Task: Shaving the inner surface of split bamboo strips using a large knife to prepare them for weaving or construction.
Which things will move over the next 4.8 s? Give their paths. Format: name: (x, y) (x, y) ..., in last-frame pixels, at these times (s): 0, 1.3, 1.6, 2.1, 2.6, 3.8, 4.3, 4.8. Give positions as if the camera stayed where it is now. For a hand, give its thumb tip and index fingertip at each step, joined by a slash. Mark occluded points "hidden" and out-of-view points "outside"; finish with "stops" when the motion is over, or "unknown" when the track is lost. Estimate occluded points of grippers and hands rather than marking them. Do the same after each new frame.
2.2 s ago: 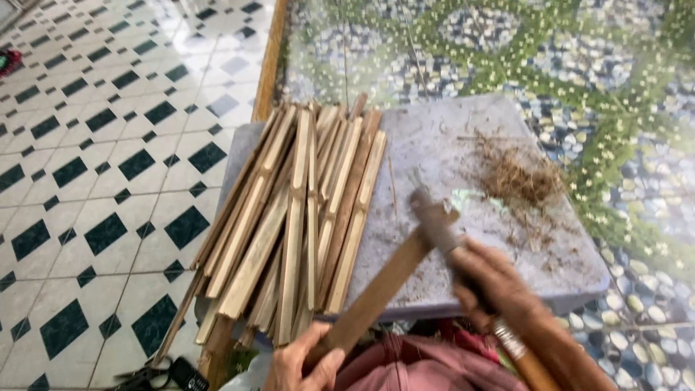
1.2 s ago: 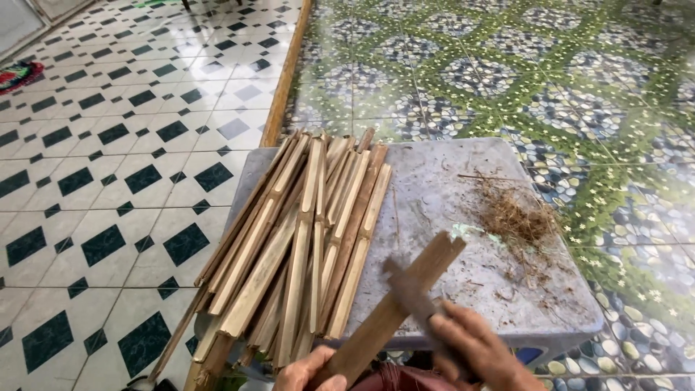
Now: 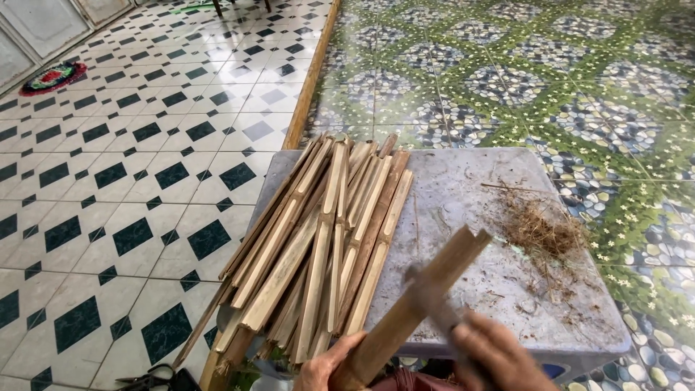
wide split bamboo strip: (358, 367) (350, 291) (361, 292) (377, 301) (380, 302) (381, 298) (380, 287) (394, 307)
large knife with wooden handle: (467, 353) (499, 323) (488, 326) (472, 333) (472, 335) (471, 336) (471, 337) (507, 339)
left hand: (378, 379)/(368, 326) (374, 301)/(356, 249) (387, 308)/(366, 245) (409, 319)/(397, 252) (411, 321)/(398, 253) (405, 313)/(389, 245) (391, 293)/(395, 249) (401, 325)/(412, 316)
right hand: (458, 335)/(443, 331) (492, 295)/(489, 303) (480, 297)/(482, 307) (462, 313)/(455, 315) (459, 315)/(454, 321) (458, 317)/(450, 316) (461, 320)/(449, 307) (496, 300)/(504, 320)

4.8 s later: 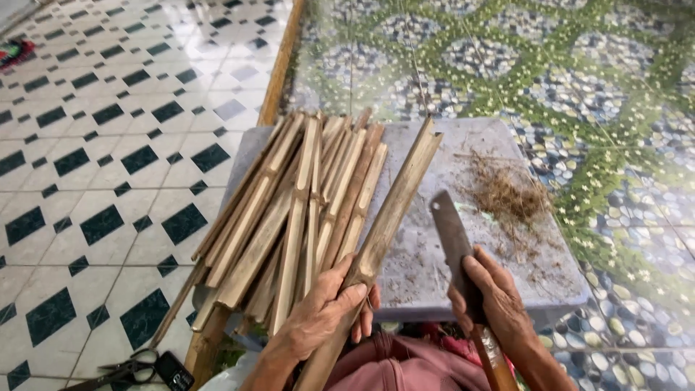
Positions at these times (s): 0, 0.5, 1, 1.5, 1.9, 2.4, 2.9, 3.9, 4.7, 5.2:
wide split bamboo strip: (364, 269) (356, 309) (358, 312) (341, 352) (339, 293) (334, 297) (330, 308) (291, 277) (341, 339) (350, 306)
large knife with wooden handle: (472, 293) (446, 303) (443, 301) (506, 263) (450, 320) (451, 329) (483, 312) (449, 326) (455, 331) (439, 349)
left hand: (370, 286)/(382, 278) (362, 322)/(375, 303) (361, 324)/(376, 288) (343, 359)/(359, 324) (344, 305)/(353, 289) (342, 311)/(334, 273) (339, 321)/(333, 280) (337, 269)/(342, 251) (330, 355)/(349, 328) (351, 335)/(343, 326)
right hand: (463, 258)/(470, 276) (427, 271)/(421, 282) (423, 277)/(424, 291) (501, 222)/(487, 225) (435, 294)/(429, 299) (435, 302)/(421, 309) (468, 269)/(457, 281) (430, 290)/(430, 298) (432, 291)/(424, 290) (416, 318)/(406, 328)

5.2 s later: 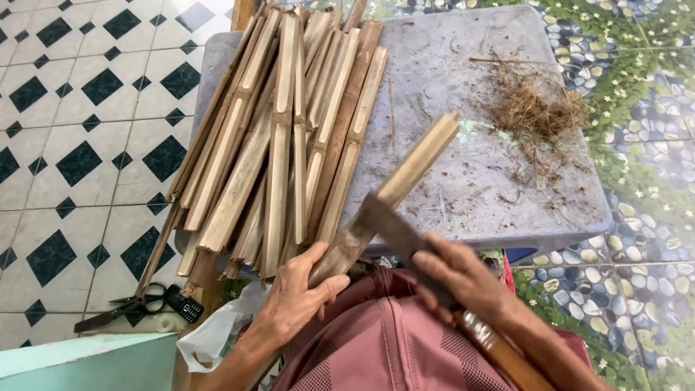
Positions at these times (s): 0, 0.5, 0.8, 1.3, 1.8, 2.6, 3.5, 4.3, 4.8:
wide split bamboo strip: (345, 248) (347, 259) (341, 264) (334, 274) (330, 272) (319, 282) (299, 273) (290, 132) (279, 143)
large knife with wooden handle: (445, 291) (436, 303) (436, 300) (446, 288) (465, 270) (529, 236) (508, 243) (461, 233) (450, 222)
left hand: (348, 278)/(339, 269) (362, 279)/(343, 238) (355, 288)/(336, 243) (333, 304)/(329, 278) (322, 306)/(321, 277) (312, 311)/(312, 292) (297, 316)/(288, 269) (303, 154)/(310, 119) (280, 154)/(302, 131)
right hand: (421, 260)/(409, 269) (407, 269)/(395, 258) (409, 263)/(404, 273) (424, 250)/(407, 242) (447, 234)/(425, 225) (516, 186)/(508, 192) (492, 194)/(475, 197) (446, 202)/(454, 216) (435, 208)/(440, 216)

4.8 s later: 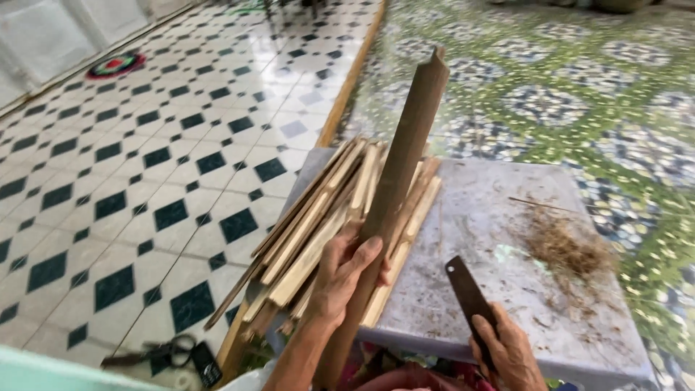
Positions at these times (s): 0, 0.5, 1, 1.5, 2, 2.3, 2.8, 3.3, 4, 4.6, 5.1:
wide split bamboo strip: (377, 234) (396, 253) (375, 265) (371, 267) (376, 269) (377, 281) (415, 301) (422, 277) (430, 286) stops
large knife with wooden handle: (485, 331) (490, 345) (486, 345) (485, 343) (486, 343) (519, 356) (547, 344) (518, 352) (532, 341) (524, 350) (528, 347)
left hand: (380, 240)/(389, 229) (403, 259)/(399, 269) (400, 267)/(384, 244) (401, 269)/(395, 245) (396, 266)/(387, 265) (401, 288)/(388, 257) (419, 329)/(418, 299) (416, 298)/(412, 279) (418, 308)/(411, 287) (419, 297)/(416, 278) (421, 304)/(421, 273)
right hand: (473, 315)/(477, 324) (475, 318)/(472, 323) (474, 319)/(468, 317) (473, 320)/(467, 317) (474, 319)/(468, 313) (515, 317)/(509, 370) (554, 309)/(542, 261) (525, 311)/(508, 296) (525, 302)/(506, 307) (515, 304)/(503, 309) (518, 312)/(501, 309)

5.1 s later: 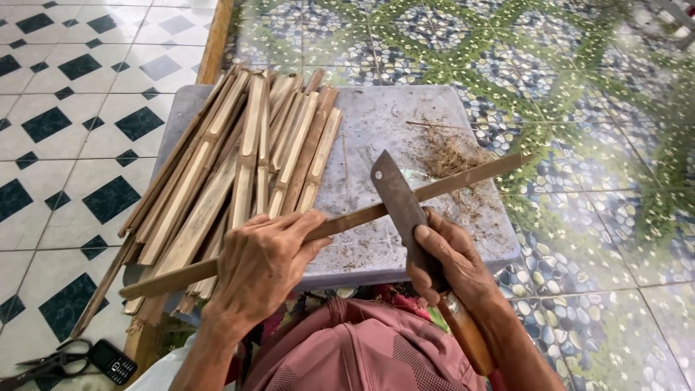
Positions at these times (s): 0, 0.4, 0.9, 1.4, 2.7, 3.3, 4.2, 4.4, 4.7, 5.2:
wide split bamboo strip: (329, 227) (286, 222) (322, 231) (321, 234) (322, 230) (316, 234) (320, 235) stops
large knife with wooden handle: (430, 263) (510, 227) (447, 253) (447, 249) (449, 249) (476, 238) (456, 251) (472, 241) (407, 285) (432, 267)
left hand: (328, 246)/(323, 214) (285, 245)/(272, 208) (316, 260)/(308, 223) (316, 263)/(303, 214) (306, 259)/(319, 205) (299, 265)/(311, 207) (312, 261)/(320, 214) (314, 259)/(322, 217) (317, 261)/(329, 221) (317, 260)/(326, 224)
right hand: (419, 233)/(405, 233) (515, 186)/(503, 200) (438, 217)/(422, 222) (441, 216)/(425, 212) (441, 213)/(427, 209) (475, 196)/(454, 195) (449, 213)/(430, 204) (475, 203)/(457, 196) (391, 259)/(375, 261) (421, 236)/(412, 241)

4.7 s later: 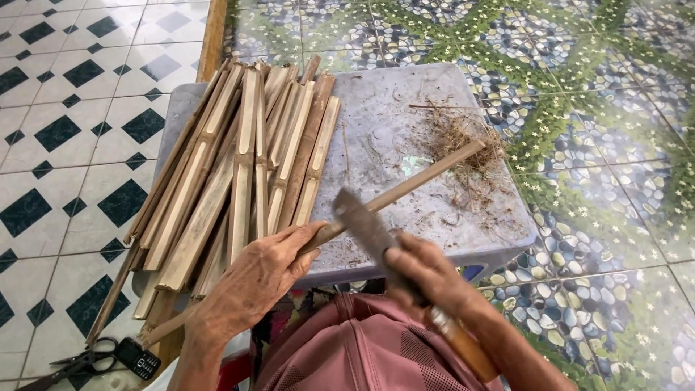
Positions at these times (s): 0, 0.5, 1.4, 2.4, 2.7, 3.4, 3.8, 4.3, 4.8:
wide split bamboo strip: (318, 237) (318, 240) (316, 237) (310, 232) (316, 235) (312, 237) (305, 225) (300, 214) (279, 226)
large knife with wooden handle: (410, 282) (436, 262) (438, 245) (505, 217) (417, 270) (476, 234) (448, 264) (407, 283) (493, 233)
left hand: (315, 261)/(325, 219) (314, 260)/(323, 222) (309, 248)/(323, 237) (302, 256)/(309, 216) (311, 246)/(308, 228) (303, 256)/(297, 219) (302, 240)/(300, 223) (292, 233)/(283, 206) (261, 246)/(266, 230)
right hand: (391, 256)/(377, 257) (423, 230)/(414, 235) (430, 211)/(416, 215) (505, 172)/(499, 189) (404, 244)/(396, 248) (467, 198)/(454, 199) (433, 218)/(425, 234) (386, 249)/(388, 259) (487, 189)/(475, 188)

